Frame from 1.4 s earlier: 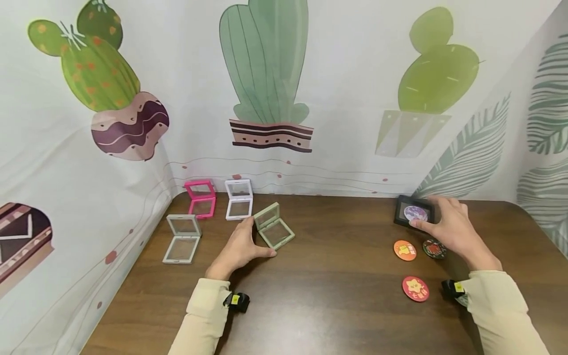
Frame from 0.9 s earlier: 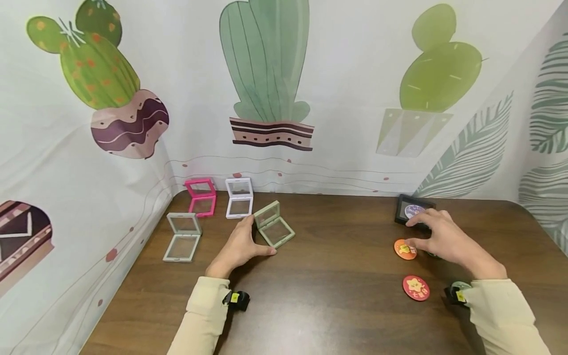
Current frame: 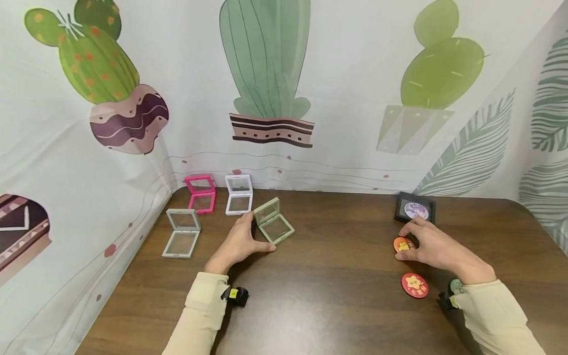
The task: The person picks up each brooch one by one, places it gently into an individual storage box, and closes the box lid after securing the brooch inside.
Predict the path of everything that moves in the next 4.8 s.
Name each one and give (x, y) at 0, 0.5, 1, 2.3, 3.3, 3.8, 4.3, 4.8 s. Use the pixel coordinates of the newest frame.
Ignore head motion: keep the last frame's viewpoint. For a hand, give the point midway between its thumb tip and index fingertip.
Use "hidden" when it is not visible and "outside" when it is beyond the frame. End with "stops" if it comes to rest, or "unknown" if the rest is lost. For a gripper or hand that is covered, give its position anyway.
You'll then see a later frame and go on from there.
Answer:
orange round brooch: (404, 246) (404, 247) (404, 246) (396, 239) (378, 234) (374, 232) (370, 230) (364, 230)
right hand: (390, 248) (393, 250) (396, 248) (389, 242) (373, 236) (368, 235) (365, 233) (359, 231)

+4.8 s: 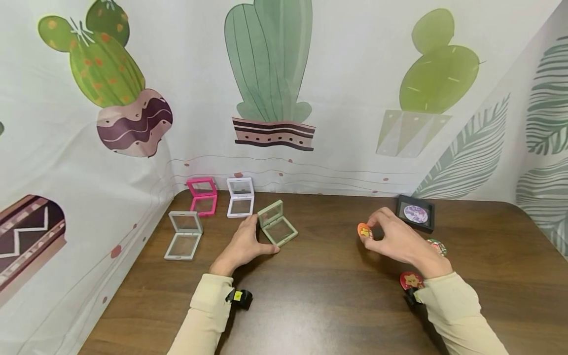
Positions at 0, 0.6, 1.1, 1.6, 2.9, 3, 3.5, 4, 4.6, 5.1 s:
orange round brooch: (365, 232) (359, 231) (355, 231) (350, 233) (337, 238) (336, 237) (332, 234) (329, 232) (323, 231) (317, 230)
right hand: (359, 233) (354, 232) (350, 232) (344, 233) (333, 240) (332, 239) (327, 237) (324, 233) (318, 233) (312, 231)

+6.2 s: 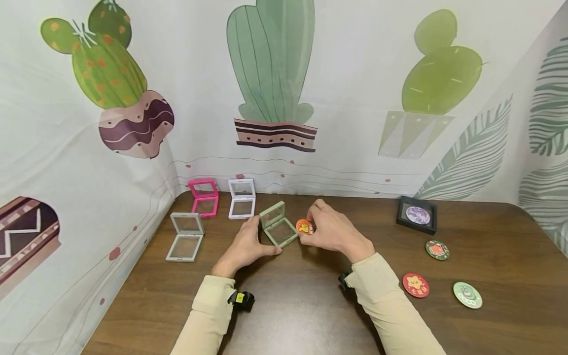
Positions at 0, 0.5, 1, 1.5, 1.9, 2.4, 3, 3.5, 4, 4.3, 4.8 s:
orange round brooch: (304, 228) (298, 226) (292, 226) (290, 227) (288, 229) (288, 228) (286, 228) (282, 230) stops
right hand: (301, 230) (294, 228) (288, 228) (286, 230) (285, 232) (285, 231) (284, 232) (280, 231) stops

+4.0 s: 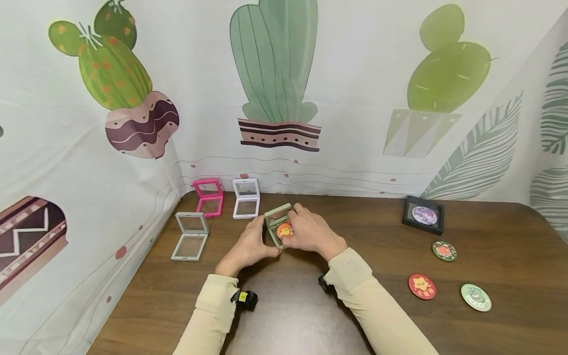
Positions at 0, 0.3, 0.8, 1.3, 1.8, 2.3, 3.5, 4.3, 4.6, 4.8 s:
right hand: (282, 230) (280, 231) (280, 230) (284, 213) (284, 212) (284, 215) (286, 219) (286, 225) stops

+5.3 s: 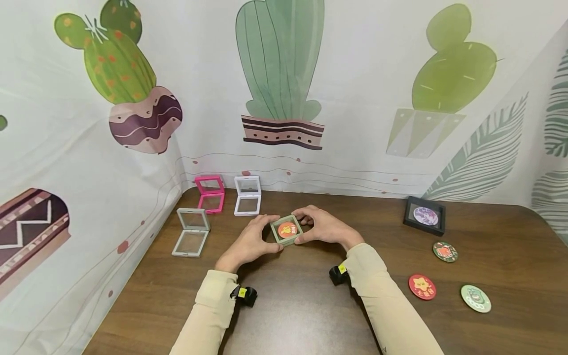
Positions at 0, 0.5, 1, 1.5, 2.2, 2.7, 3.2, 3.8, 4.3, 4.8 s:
orange round brooch: (287, 230) (287, 231) (286, 231) (287, 231) (287, 231) (290, 229) (295, 228) (304, 227) (308, 226) (310, 224)
green hinged storage box: (287, 230) (287, 231) (286, 231) (287, 231) (287, 231) (290, 229) (295, 228) (304, 227) (308, 226) (310, 224)
left hand: (275, 231) (275, 231) (275, 232) (275, 232) (275, 232) (276, 229) (270, 215) (255, 200) (247, 196) (245, 193)
right hand: (287, 227) (287, 228) (286, 228) (285, 226) (283, 227) (287, 226) (292, 224) (302, 223) (306, 223) (308, 222)

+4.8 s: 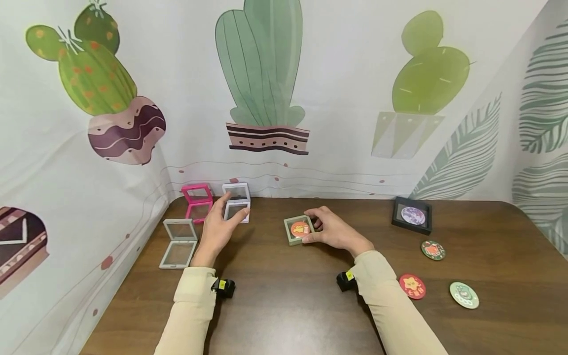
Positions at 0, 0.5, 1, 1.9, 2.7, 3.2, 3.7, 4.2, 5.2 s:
orange round brooch: (300, 229) (303, 228) (308, 226) (322, 222) (330, 221) (336, 219) (340, 219) (344, 218) (350, 215)
green hinged storage box: (300, 229) (303, 228) (308, 226) (321, 222) (330, 221) (336, 219) (340, 219) (344, 218) (350, 215)
white hinged storage box: (237, 202) (237, 202) (237, 202) (237, 202) (237, 202) (237, 203) (238, 203) (241, 205) (249, 209)
left hand: (233, 200) (228, 198) (223, 196) (219, 191) (221, 188) (223, 191) (222, 191) (224, 193) (233, 199)
right hand: (298, 226) (301, 225) (306, 222) (320, 219) (328, 218) (334, 216) (337, 216) (341, 214) (348, 213)

